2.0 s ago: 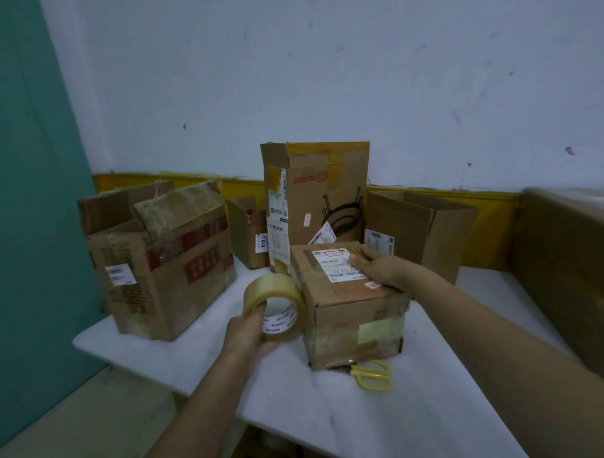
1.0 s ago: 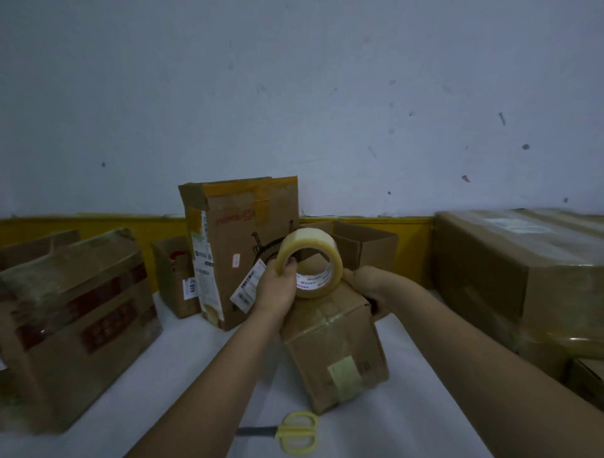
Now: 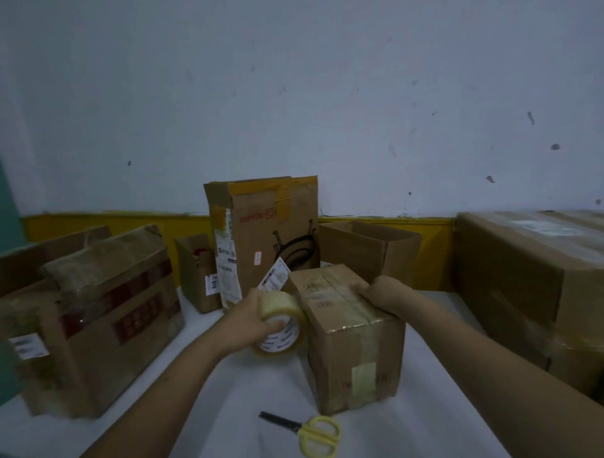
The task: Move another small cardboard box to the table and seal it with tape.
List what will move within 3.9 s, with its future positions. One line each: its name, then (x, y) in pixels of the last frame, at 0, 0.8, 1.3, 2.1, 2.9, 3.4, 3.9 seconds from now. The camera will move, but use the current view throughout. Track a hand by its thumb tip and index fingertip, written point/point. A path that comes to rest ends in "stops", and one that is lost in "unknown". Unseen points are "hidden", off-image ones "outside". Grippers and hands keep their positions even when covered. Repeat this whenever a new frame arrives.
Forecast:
roll of clear packing tape: (279, 324) (295, 368) (303, 362) (304, 364) (302, 363) (286, 381) (291, 377)
small taped cardboard box with shipping label: (348, 335) (327, 318) stops
yellow-handled scissors: (305, 430) (305, 430) (303, 435) (339, 338) (334, 332) (365, 388) (343, 382)
left hand: (283, 317)/(269, 310) (310, 318)/(302, 327) (310, 320)/(310, 329) (311, 321)/(315, 328) (312, 321)/(316, 329) (302, 338)/(304, 344) (300, 335)/(307, 337)
right hand: (350, 283)/(367, 302) (316, 294)/(311, 273) (324, 435)/(321, 422) (329, 338)/(342, 336) (326, 333)/(347, 343) (382, 385)/(383, 379) (363, 337)/(360, 339)

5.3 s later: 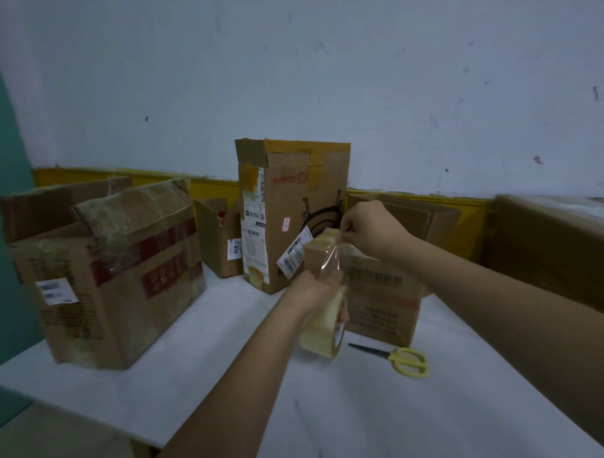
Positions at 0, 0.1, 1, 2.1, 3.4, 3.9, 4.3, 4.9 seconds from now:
roll of clear packing tape: (326, 324) (325, 316) (328, 333) (329, 335) (325, 338) (295, 372) (244, 405) outside
yellow-handled scissors: (393, 357) (393, 357) (393, 357) (405, 332) (358, 305) (373, 370) (365, 366) (365, 366)
left hand: (339, 268)/(343, 284) (340, 266)/(332, 270) (341, 281)/(312, 283) (339, 292)/(341, 300) (340, 292)/(340, 301) (302, 320)/(308, 320) (261, 346)/(275, 341) (185, 421)/(151, 391)
right hand: (344, 232)/(348, 241) (344, 231)/(345, 240) (334, 262)/(326, 238) (413, 338)/(413, 347) (366, 308)/(371, 325) (376, 372)/(404, 385) (264, 313)/(289, 327) (184, 393)/(213, 398)

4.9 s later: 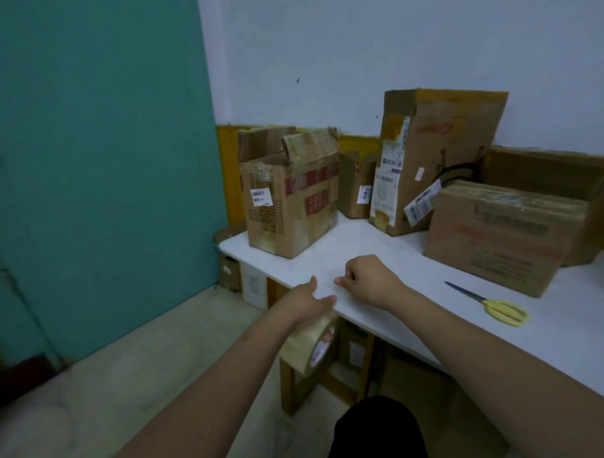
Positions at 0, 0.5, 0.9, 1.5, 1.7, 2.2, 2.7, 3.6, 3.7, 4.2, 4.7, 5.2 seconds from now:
roll of clear packing tape: (311, 344) (321, 345) (331, 339) stops
small taped cardboard box with shipping label: (505, 236) (505, 236) (505, 236) (511, 228) (511, 227) (512, 219) (501, 220) outside outside outside outside outside
small plain open cardboard box: (545, 189) (545, 189) (545, 189) (545, 189) (545, 189) (545, 189) (545, 189) (545, 189) (545, 189) (545, 189) (545, 189) (549, 202)
left hand: (337, 292)/(311, 273) (343, 282)/(310, 266) (438, 187)/(429, 182) (495, 212)/(474, 198) (495, 216)/(472, 199) (493, 245)/(530, 181) (523, 210)/(497, 195) (536, 220)/(514, 228) (538, 230)/(538, 237) outside (587, 225)/(533, 253) outside
right hand: (335, 277)/(355, 284) (349, 278)/(379, 278) (492, 202)/(496, 204) (510, 220)/(532, 210) (510, 220)/(531, 214) (531, 232)/(531, 222) (541, 232)/(539, 234) outside outside outside outside outside

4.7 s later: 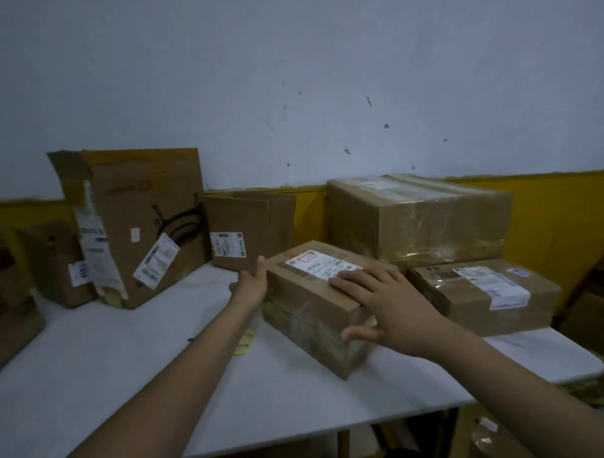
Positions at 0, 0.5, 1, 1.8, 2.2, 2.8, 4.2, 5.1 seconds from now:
small taped cardboard box with shipping label: (326, 304) (329, 272) (331, 264) (309, 229) stops
small plain open cardboard box: (250, 229) (250, 229) (241, 233) (246, 238) (263, 249) (232, 238) (227, 255) (225, 259)
left hand: (260, 248)/(249, 276) (286, 210)/(263, 184) (240, 205)/(233, 207) (229, 217)/(228, 224) (245, 230)/(238, 236) (234, 217)/(219, 220) (101, 298)/(92, 280) outside
right hand: (338, 328)/(329, 276) (309, 292)/(314, 252) (302, 281)/(312, 246) (309, 245)/(306, 221) (279, 194)/(288, 213) (251, 191)/(249, 204) (191, 223)/(192, 220) outside

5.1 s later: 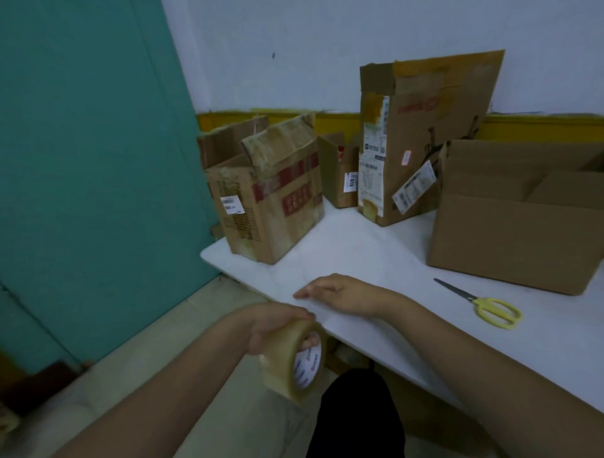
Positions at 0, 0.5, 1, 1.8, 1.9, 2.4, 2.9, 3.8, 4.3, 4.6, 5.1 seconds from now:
roll of clear packing tape: (293, 359) (318, 307) outside outside outside (535, 266) (544, 265) (548, 247) (542, 272) stops
small plain open cardboard box: (521, 217) (521, 217) (521, 217) (519, 206) (519, 206) (515, 207) (512, 199) (502, 202) (506, 202) (508, 201) (514, 198)
left hand: (317, 318)/(317, 335) (356, 268)/(353, 278) (560, 136)/(537, 105) (550, 222)/(531, 208) (549, 220)/(527, 220) (525, 222)/(509, 217) (535, 200)/(514, 188) (528, 205)/(520, 209) (534, 201)/(523, 211) (535, 199)/(519, 212) (505, 249)/(531, 200)
right hand: (304, 286)/(295, 297) (366, 257)/(364, 256) (595, 174)/(592, 176) outside outside (526, 193)/(524, 193) (520, 194)/(517, 194) (557, 172)/(573, 198) (547, 234)/(540, 263) (543, 232)/(544, 268) (554, 233)/(541, 262)

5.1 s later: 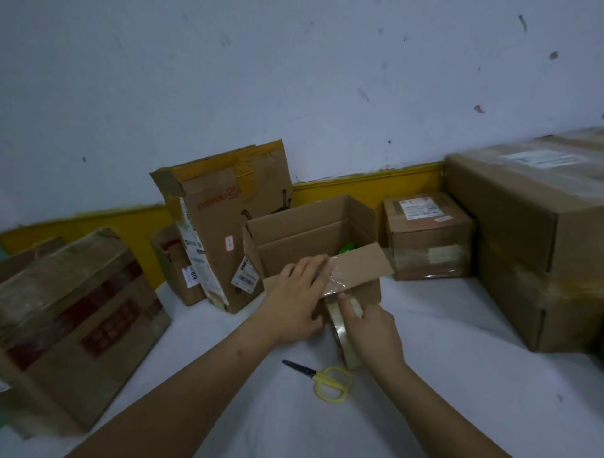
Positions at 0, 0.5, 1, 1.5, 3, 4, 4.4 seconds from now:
roll of clear packing tape: (346, 331) (344, 302) (346, 299) (345, 313) (327, 308) (332, 333) (332, 335)
yellow-handled scissors: (317, 376) (317, 376) (317, 376) (317, 376) (401, 268) (357, 280) (340, 285)
small plain open cardboard box: (314, 264) (315, 268) (311, 275) (311, 273) (295, 265) stops
left hand: (324, 312)/(326, 262) (326, 272)/(329, 276) (331, 237)/(331, 251) (338, 251)/(322, 255) (317, 264)/(295, 284) (325, 292)/(319, 287) (326, 292)/(320, 290)
right hand: (344, 292)/(350, 316) (347, 279)/(340, 297) (347, 269)/(345, 296) (340, 265)/(351, 291) (409, 269)/(419, 269) (351, 286)/(367, 295) (347, 286)/(365, 292)

